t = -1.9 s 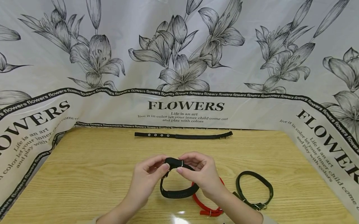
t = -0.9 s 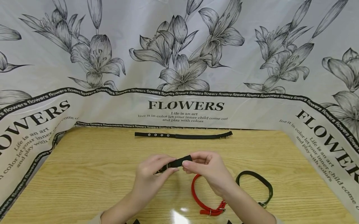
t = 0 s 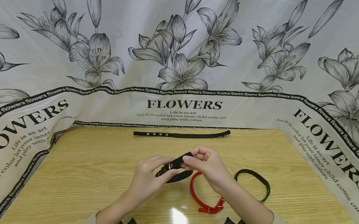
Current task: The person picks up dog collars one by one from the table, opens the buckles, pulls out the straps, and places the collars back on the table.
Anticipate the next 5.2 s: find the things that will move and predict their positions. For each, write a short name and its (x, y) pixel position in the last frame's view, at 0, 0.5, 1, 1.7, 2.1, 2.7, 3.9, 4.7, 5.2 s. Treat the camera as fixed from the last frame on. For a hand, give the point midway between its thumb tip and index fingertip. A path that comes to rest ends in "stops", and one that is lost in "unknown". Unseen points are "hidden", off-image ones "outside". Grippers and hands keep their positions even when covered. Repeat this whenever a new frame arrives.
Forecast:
black dog collar: (177, 169) (176, 169) (175, 169) (176, 170) (176, 171) (176, 173) (177, 182) (179, 185) (177, 183)
left hand: (183, 166) (183, 167) (182, 169) (182, 172) (183, 172) (182, 174) (181, 169) (185, 172) (181, 168)
right hand: (191, 159) (194, 158) (196, 160) (194, 163) (193, 165) (201, 160) (186, 170) stops

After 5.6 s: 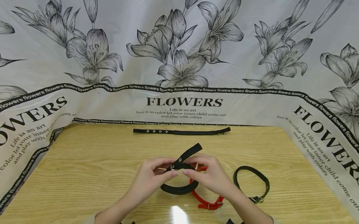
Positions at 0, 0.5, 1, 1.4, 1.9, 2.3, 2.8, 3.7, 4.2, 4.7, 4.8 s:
left hand: (184, 166) (181, 170) (178, 171) (174, 172) (174, 171) (176, 169) (180, 168) (186, 173) (184, 175) (180, 174) (177, 173)
right hand: (188, 167) (193, 164) (196, 163) (202, 160) (202, 159) (199, 161) (194, 165) (188, 172) (189, 174) (193, 171) (196, 168)

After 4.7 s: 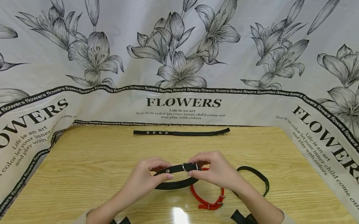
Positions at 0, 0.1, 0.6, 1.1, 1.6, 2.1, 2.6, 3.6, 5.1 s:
black dog collar: (177, 176) (177, 175) (178, 176) (178, 158) (177, 146) (177, 140) (179, 141) stops
left hand: (179, 173) (176, 172) (167, 160) (147, 138) (138, 136) (139, 137) (141, 136) (139, 134) (169, 171)
right hand: (192, 170) (195, 167) (206, 160) (221, 143) (229, 130) (232, 132) (232, 134) (232, 134) (233, 163)

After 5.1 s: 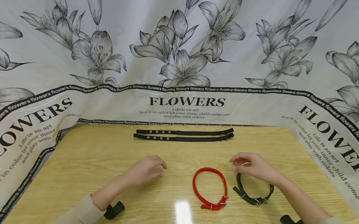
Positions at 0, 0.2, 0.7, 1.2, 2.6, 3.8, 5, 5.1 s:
red dog collar: (210, 189) (210, 189) (211, 189) (210, 188) (194, 166) (186, 163) (185, 166) (185, 166)
left hand: (171, 170) (186, 183) (208, 198) (213, 207) (197, 176) (192, 165) (189, 167) (189, 166)
right hand: (237, 163) (229, 174) (223, 201) (222, 208) (208, 179) (194, 163) stops

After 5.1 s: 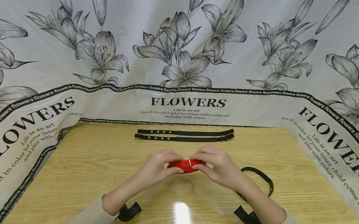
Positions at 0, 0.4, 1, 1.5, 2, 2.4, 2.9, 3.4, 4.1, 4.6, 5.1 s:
left hand: (190, 167) (187, 168) (185, 168) (187, 168) (184, 164) (179, 160) stops
right hand: (197, 163) (197, 164) (199, 161) (202, 153) (198, 157) (205, 160) (206, 162) stops

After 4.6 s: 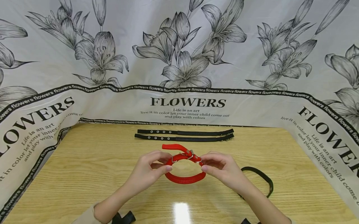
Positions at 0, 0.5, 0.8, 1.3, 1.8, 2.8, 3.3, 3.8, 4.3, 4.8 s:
red dog collar: (185, 168) (186, 168) (186, 168) (185, 164) (186, 166) (188, 166) (188, 168) (188, 165) (185, 162) (185, 160)
left hand: (179, 163) (178, 162) (178, 162) (173, 158) (176, 159) (177, 160) (176, 160) (172, 158) (164, 150) (151, 139)
right hand: (205, 164) (206, 164) (207, 164) (208, 161) (206, 160) (203, 158) (203, 159) (205, 158) (210, 153) (225, 142)

